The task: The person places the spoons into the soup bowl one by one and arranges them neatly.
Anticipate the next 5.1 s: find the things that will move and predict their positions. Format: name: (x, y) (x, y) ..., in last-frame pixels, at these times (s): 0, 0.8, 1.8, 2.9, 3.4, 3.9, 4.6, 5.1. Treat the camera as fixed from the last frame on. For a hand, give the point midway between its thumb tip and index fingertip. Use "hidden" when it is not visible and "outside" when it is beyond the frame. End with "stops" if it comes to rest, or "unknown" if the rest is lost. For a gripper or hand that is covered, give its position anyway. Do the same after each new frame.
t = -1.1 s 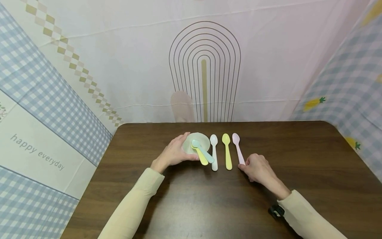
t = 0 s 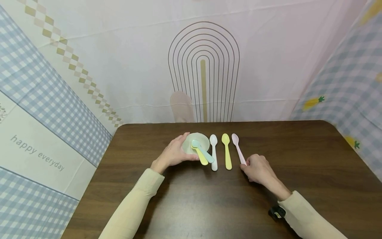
pink plastic spoon: (239, 150) (239, 152) (239, 147) (221, 148) (213, 147) (208, 147) stops
right hand: (245, 169) (247, 170) (246, 165) (231, 164) (225, 161) (221, 159) (217, 161) (215, 159)

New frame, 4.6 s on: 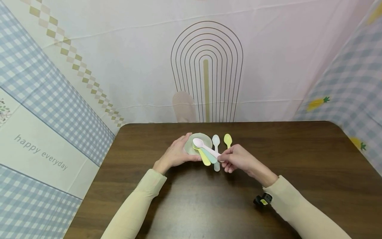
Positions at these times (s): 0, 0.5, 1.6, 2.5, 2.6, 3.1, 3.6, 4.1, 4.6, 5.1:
right hand: (219, 161) (218, 160) (218, 157) (224, 161) (226, 162) (230, 163) (237, 165) (243, 166) (251, 167) (252, 169)

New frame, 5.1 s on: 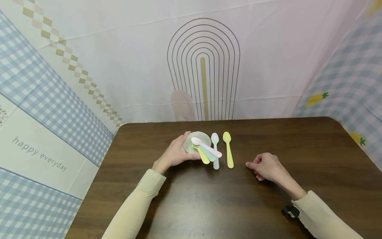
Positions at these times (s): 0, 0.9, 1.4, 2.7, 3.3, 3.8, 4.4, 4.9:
yellow plastic spoon: (229, 149) (229, 149) (229, 149) (229, 149) (232, 143) (229, 139) (221, 138) (213, 142)
right hand: (251, 167) (240, 167) (233, 167) (232, 168) (234, 161) (234, 157) (232, 151) (227, 149)

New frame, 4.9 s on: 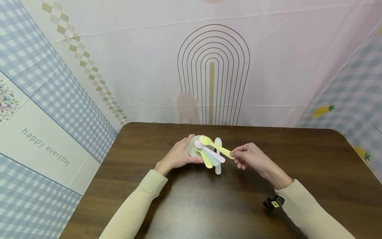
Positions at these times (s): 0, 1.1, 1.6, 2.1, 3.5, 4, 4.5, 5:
right hand: (230, 156) (224, 156) (223, 154) (225, 152) (223, 168) stops

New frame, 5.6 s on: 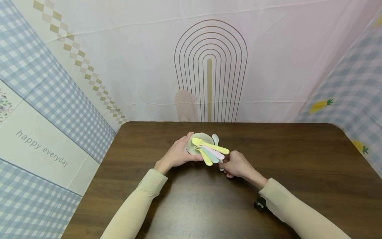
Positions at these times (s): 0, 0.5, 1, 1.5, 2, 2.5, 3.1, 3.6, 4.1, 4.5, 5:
white plastic spoon: (218, 153) (219, 153) (223, 152) (227, 150) (232, 145) (230, 141) (226, 141) (222, 143) (218, 143) (216, 143) (213, 143)
right hand: (222, 167) (222, 167) (227, 168) (231, 164) (236, 159) (236, 156) (236, 153) (235, 151) (233, 149) (231, 149) (229, 148)

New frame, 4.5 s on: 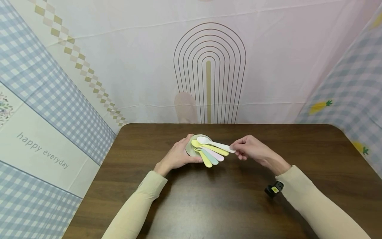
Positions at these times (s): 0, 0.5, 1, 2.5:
right hand: (231, 150) (229, 149) (225, 150) (239, 154)

